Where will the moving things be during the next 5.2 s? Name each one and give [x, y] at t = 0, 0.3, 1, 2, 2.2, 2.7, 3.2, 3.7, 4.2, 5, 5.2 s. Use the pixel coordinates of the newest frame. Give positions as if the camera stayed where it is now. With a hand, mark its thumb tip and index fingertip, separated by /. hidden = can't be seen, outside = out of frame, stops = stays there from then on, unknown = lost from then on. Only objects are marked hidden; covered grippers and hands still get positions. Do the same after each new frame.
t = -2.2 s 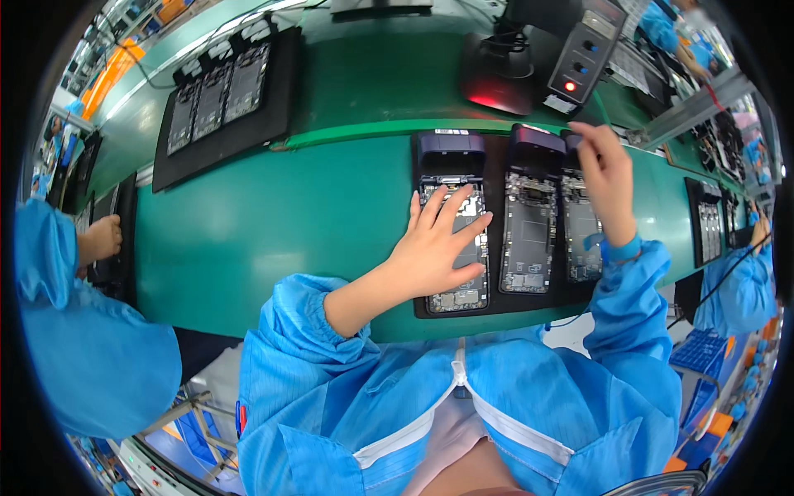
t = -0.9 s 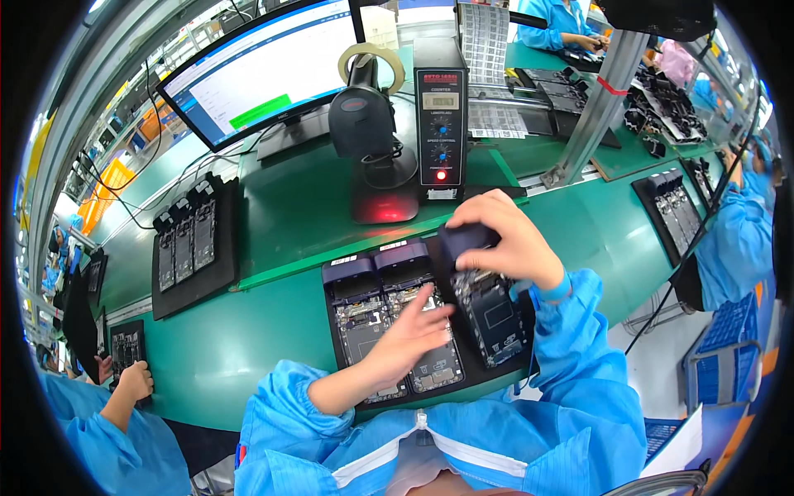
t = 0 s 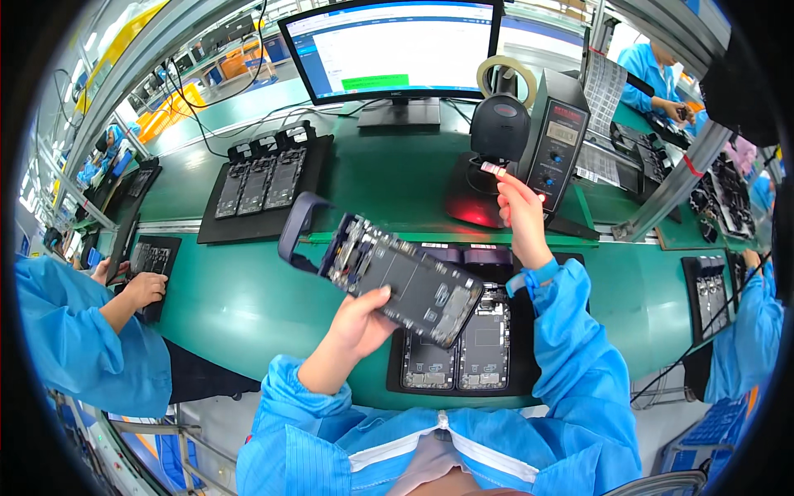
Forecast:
dark handheld terminal with exposed circuitry: [391, 275] [421, 178] [393, 238] [425, 173] [424, 172] [424, 178] stops
small white barcode label: [494, 169] [558, 196] [490, 172] [514, 199] [510, 199] [513, 201] [515, 207] stops
left hand: [386, 290]/[401, 265] [432, 182]/[441, 180] [394, 241]/[409, 237] [422, 169]/[439, 170] [428, 169]/[442, 172] [428, 172]/[443, 172] [430, 171]/[444, 174] [427, 179]/[439, 178] [430, 177]/[446, 176] [433, 184]/[441, 180] [433, 183]/[441, 179]
right hand: [512, 182]/[503, 180] [568, 176]/[560, 198] [502, 187]/[493, 183] [521, 181]/[515, 190] [516, 182]/[508, 189] [517, 182]/[514, 193] stops

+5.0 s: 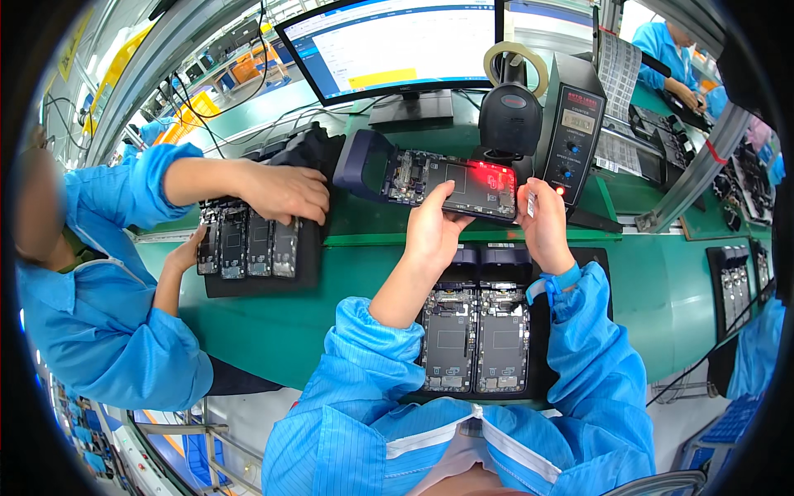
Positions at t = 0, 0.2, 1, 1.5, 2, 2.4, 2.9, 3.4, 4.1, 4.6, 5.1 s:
dark handheld terminal with exposed circuitry: [437, 181] [437, 179] [443, 175] [437, 190] [407, 210] [414, 223] [444, 195] [441, 187] [563, 262] [544, 255] [518, 293]
small white barcode label: [531, 205] [535, 204] [540, 204] [521, 209] [552, 171] [567, 212] [542, 165] [530, 184] [646, 311] [595, 277] [501, 232]
left hand: [447, 182]/[456, 178] [447, 182]/[456, 176] [440, 171]/[461, 168] [439, 184]/[452, 182] [403, 219]/[416, 191] [383, 228]/[423, 203] [441, 193]/[457, 186] [444, 184]/[458, 180] [534, 269]/[542, 213] [531, 269]/[538, 221] [534, 339]/[543, 297]
right hand: [533, 180]/[529, 197] [537, 177]/[531, 195] [543, 179]/[541, 196] [522, 184]/[521, 203] [537, 239]/[563, 176] [543, 275]/[576, 198] [539, 186]/[544, 167] [530, 184]/[529, 182] [620, 365]/[638, 291] [555, 304]/[599, 264] [554, 340]/[573, 256]

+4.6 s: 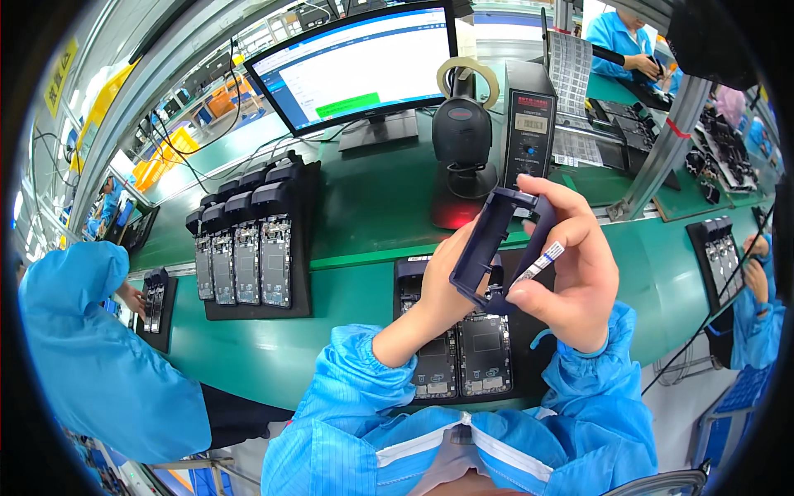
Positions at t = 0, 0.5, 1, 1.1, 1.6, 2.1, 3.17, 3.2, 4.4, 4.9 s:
dark handheld terminal with exposed circuitry: [432, 357] [432, 357] [432, 357] [432, 357] [432, 357] [439, 311] [708, 276] [709, 266] hidden hidden
dark handheld terminal with exposed circuitry: [485, 343] [485, 343] [485, 343] [485, 343] [485, 343] [496, 302] [721, 270] [722, 260] hidden hidden
dark handheld terminal with exposed circuitry: [500, 252] [457, 299] [559, 327] [551, 323] [544, 321] [535, 314] [732, 265] [732, 253] hidden hidden
black foam tray: [515, 341] [515, 341] [515, 341] [515, 341] [475, 296] [508, 304] [718, 268] [718, 259] hidden hidden
black foam tray: [254, 264] [254, 264] [254, 264] [254, 264] [254, 264] [254, 264] [254, 264] [254, 264] [254, 275] [255, 315]
dark handheld terminal with exposed circuitry: [203, 260] [203, 260] [203, 260] [203, 260] [203, 260] hidden hidden hidden [198, 265] [199, 303]
dark handheld terminal with exposed circuitry: [222, 259] [222, 259] [222, 259] [222, 259] [222, 259] hidden hidden hidden [219, 264] [220, 303]
dark handheld terminal with exposed circuitry: [246, 254] [246, 254] [246, 254] [246, 254] [246, 254] hidden hidden hidden [245, 260] [247, 302]
dark handheld terminal with exposed circuitry: [275, 250] [275, 250] [275, 250] [275, 250] [275, 250] hidden hidden hidden [277, 259] [282, 304]
small white barcode label: [541, 262] [454, 235] [575, 258] [567, 254] [555, 257] [521, 250] hidden hidden hidden hidden
left hand: [496, 268]/[497, 222] [501, 333]/[505, 292] [405, 367]/[393, 339] [408, 368]/[399, 344] [408, 367]/[401, 345] [407, 383]/[396, 340] [380, 326]/[389, 302] [354, 325]/[361, 303] [234, 306]/[228, 308] [235, 350]/[234, 342]
right hand: [505, 293]/[544, 249] [518, 330]/[525, 247] [582, 331]/[590, 312] [578, 328]/[583, 309] [581, 327]/[587, 307] [567, 317]/[585, 296] [682, 295]/[698, 277] [691, 288]/[708, 273] [490, 327]/[479, 321] [466, 343]/[454, 339]

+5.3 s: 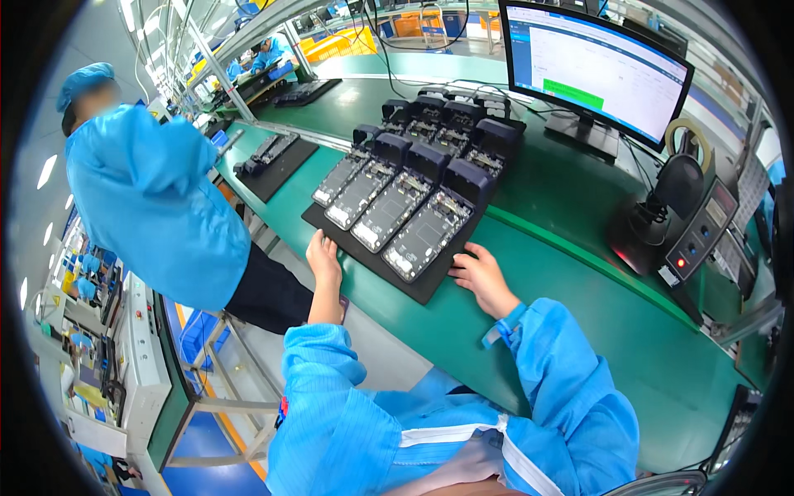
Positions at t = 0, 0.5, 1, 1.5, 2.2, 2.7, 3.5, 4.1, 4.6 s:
black foam tray: [395, 217] [388, 212] [487, 255] [574, 363] [597, 355] [592, 349] [631, 357] [659, 366] [648, 357]
dark handheld terminal with exposed circuitry: [341, 172] [338, 166] [404, 182] [526, 308] [553, 311] [558, 301] [585, 328] [601, 336] [584, 326]
dark handheld terminal with exposed circuitry: [363, 187] [365, 184] [461, 222] [560, 343] [589, 337] [583, 333] [626, 343] [657, 352] [651, 353]
dark handheld terminal with exposed circuitry: [395, 202] [399, 203] [509, 249] [597, 369] [612, 363] [610, 361] [646, 365] [671, 365] [668, 364]
dark handheld terminal with exposed circuitry: [433, 226] [436, 226] [568, 280] [634, 391] [634, 389] [633, 390] [663, 381] [698, 371] hidden
left hand: [315, 231]/[317, 225] [298, 195]/[306, 186] [334, 248]/[335, 206] [470, 324]/[485, 294] [532, 323]/[527, 275] [530, 344]/[540, 290] [540, 357]/[551, 311] [562, 347]/[568, 300] [562, 349]/[582, 328]
right hand: [456, 256]/[463, 246] [438, 232]/[461, 227] [560, 298]/[584, 267] [650, 401]/[680, 381] [635, 399]/[669, 375] [631, 415]/[659, 388] [661, 400]/[685, 374] [726, 292]/[727, 290] [723, 264]/[714, 268]

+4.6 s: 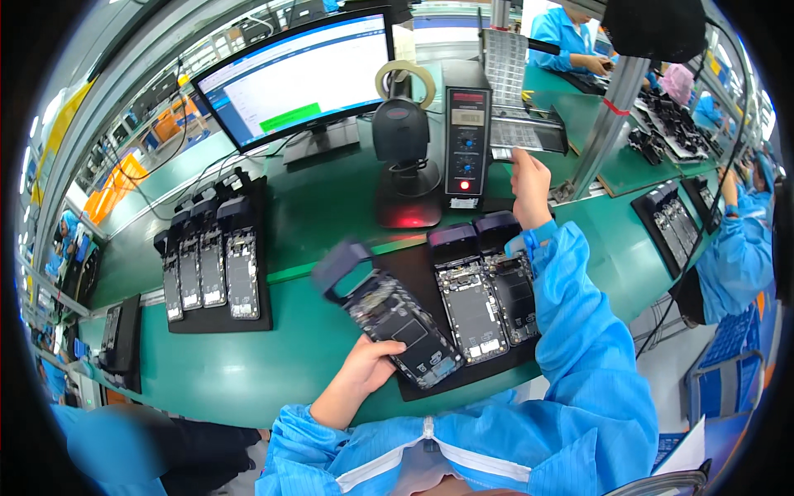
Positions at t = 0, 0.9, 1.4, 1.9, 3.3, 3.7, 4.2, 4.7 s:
dark handheld terminal with exposed circuitry: [395, 322] [330, 202] [387, 266] [394, 277] [398, 320] stops
dark handheld terminal with exposed circuitry: [469, 300] [469, 300] [469, 300] [469, 300] [467, 301] [387, 249] [359, 219] [429, 259]
small white barcode label: [502, 154] [515, 192] [418, 255] [413, 267] [376, 249] stops
small white barcode label: hidden hidden hidden hidden [507, 159] [430, 180] [479, 175] [443, 264]
left hand: [404, 347]/[410, 313] [345, 199]/[343, 188] [399, 299]/[399, 286] [404, 305]/[392, 279] [475, 322]/[470, 295] [379, 252]/[390, 236] [366, 223]/[364, 211] [445, 276]/[436, 249]
right hand: [516, 149]/[509, 159] [512, 177]/[509, 188] [406, 268]/[408, 244] [403, 274]/[410, 224] [523, 144]/[518, 162] [448, 182]/[439, 185] [474, 178]/[470, 163] [442, 275]/[456, 226]

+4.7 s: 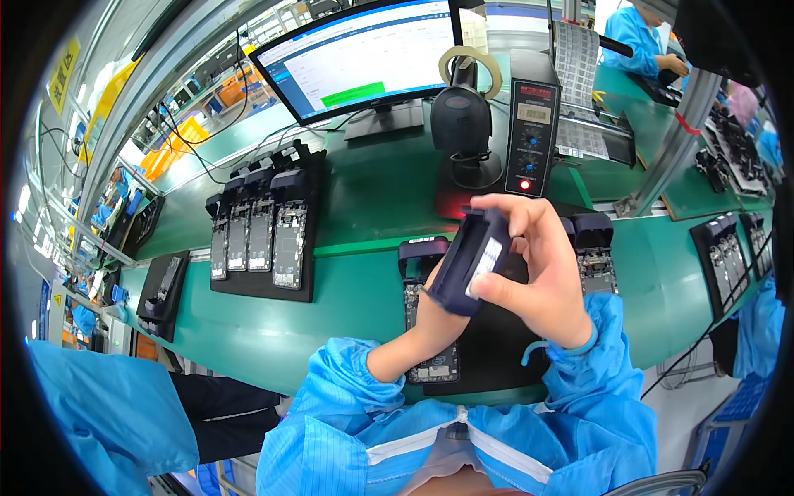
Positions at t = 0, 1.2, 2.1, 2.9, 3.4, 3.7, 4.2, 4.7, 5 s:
dark handheld terminal with exposed circuitry: [469, 262] [489, 305] stops
dark handheld terminal with exposed circuitry: hidden [528, 309] [453, 270] [414, 220] [488, 274] [501, 286] [542, 300] [538, 312] [538, 312]
dark handheld terminal with exposed circuitry: [597, 273] [597, 273] [597, 273] hidden hidden hidden [589, 281] [560, 249] [464, 294]
small white barcode label: [485, 267] [474, 238] stops
small white barcode label: hidden hidden [473, 169] [554, 233] [515, 291] [515, 301] [533, 219] [531, 225] [530, 229]
left hand: [487, 279]/[482, 249] [538, 342]/[540, 318] [461, 290]/[469, 268] [444, 236]/[439, 215] [508, 292]/[501, 239] [512, 299]/[511, 254] [541, 308]/[539, 276] [536, 314]/[532, 273] [467, 306]/[478, 291]
right hand: [477, 283]/[500, 232] [540, 214]/[543, 215] [492, 170]/[482, 177] [530, 273]/[554, 220] [508, 318]/[522, 277] [504, 311]/[551, 248] [583, 286]/[603, 232] [556, 300]/[597, 220] [611, 159]/[603, 166]

